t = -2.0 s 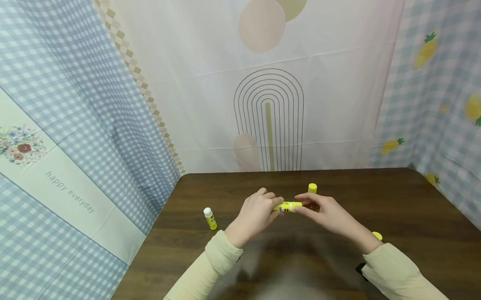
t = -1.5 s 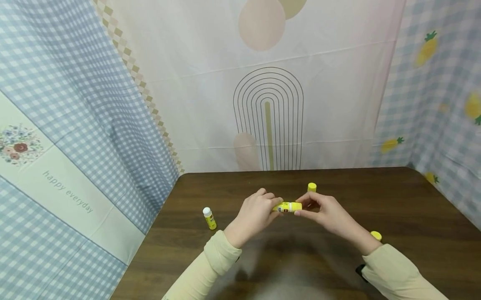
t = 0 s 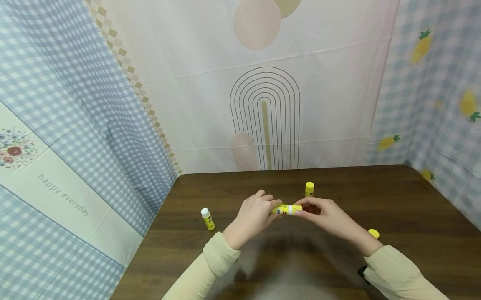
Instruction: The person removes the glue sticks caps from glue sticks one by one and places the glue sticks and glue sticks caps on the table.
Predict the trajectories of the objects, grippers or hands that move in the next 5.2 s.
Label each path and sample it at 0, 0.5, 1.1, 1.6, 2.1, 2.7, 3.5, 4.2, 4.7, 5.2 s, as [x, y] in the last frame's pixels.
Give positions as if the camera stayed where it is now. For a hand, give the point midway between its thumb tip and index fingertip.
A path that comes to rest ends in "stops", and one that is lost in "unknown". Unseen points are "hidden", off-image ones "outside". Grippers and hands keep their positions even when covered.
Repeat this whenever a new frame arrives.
yellow glue stick cap: [298, 209] [297, 209] [297, 211] [296, 211] [297, 211] [335, 212] [394, 235] [385, 261] stops
left hand: [283, 211] [282, 211] [281, 212] [280, 212] [280, 212] [275, 212] [279, 214] [277, 215] stops
right hand: [297, 209] [297, 209] [296, 211] [294, 212] [295, 213] [334, 209] [392, 235] [384, 264] stops

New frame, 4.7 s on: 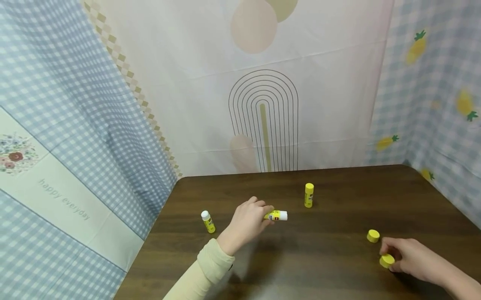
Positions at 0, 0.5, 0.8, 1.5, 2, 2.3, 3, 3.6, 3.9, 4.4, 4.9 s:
yellow glue stick: [275, 215] [274, 215] [269, 212] [246, 208] [212, 205] [195, 206] [184, 221] [189, 235] [190, 237] [191, 240] [191, 244]
left hand: [275, 216] [274, 217] [270, 219] [253, 211] [221, 207] [204, 207] [194, 218] [197, 231] [198, 235] [199, 237] [200, 241]

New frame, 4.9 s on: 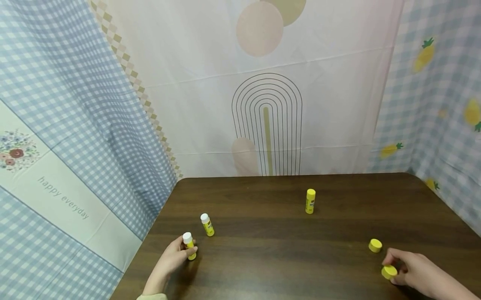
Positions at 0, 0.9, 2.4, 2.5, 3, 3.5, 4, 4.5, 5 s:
left hand: [198, 244] [197, 249] [240, 205] [246, 202] [274, 199] [301, 203] [318, 203] [318, 208] [315, 199]
right hand: [388, 274] [387, 274] [366, 237] [363, 232] [352, 219] [349, 221] [350, 222] [354, 226] [357, 229]

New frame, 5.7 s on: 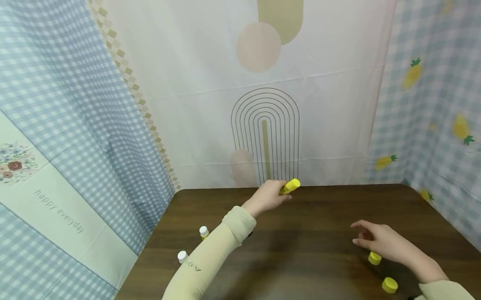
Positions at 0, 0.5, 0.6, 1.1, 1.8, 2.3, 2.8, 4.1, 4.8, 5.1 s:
yellow glue stick: [287, 188] [274, 193] [274, 198] [288, 233] [298, 251] [295, 251] [292, 254] [287, 248] [286, 243] [285, 243]
yellow glue stick cap: [295, 183] [284, 189] [285, 195] [299, 232] [311, 251] [309, 251] [309, 255] [306, 250] [307, 244] [306, 242]
left hand: [291, 194] [274, 201] [273, 206] [284, 237] [294, 255] [292, 259] [293, 263] [287, 256] [285, 252] [285, 250]
right hand: [351, 234] [338, 228] [335, 226] [316, 231] [311, 256] [308, 256] [306, 259] [303, 248] [306, 247] [304, 240]

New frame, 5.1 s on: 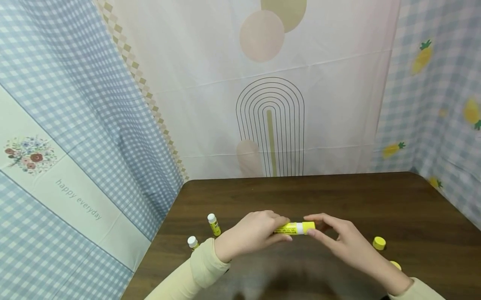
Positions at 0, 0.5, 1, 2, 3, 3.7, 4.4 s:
yellow glue stick: [289, 228] [287, 230] [269, 226] [231, 226] [227, 238] stops
yellow glue stick cap: [309, 227] [308, 231] [318, 225] [347, 219] [348, 219] [352, 216] [367, 206]
left hand: [289, 236] [288, 237] [273, 231] [238, 229] [232, 239] [229, 242] [227, 232]
right hand: [308, 226] [307, 232] [318, 228] [346, 220] [348, 221] [352, 217] [367, 207]

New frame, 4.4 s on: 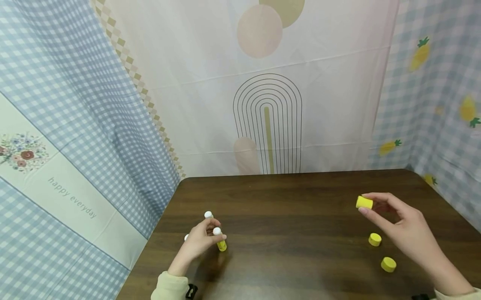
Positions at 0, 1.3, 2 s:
yellow glue stick cap: [365, 203] [364, 238] [363, 247]
left hand: [224, 230] [242, 236] [247, 242]
right hand: [364, 204] [356, 239] [358, 249]

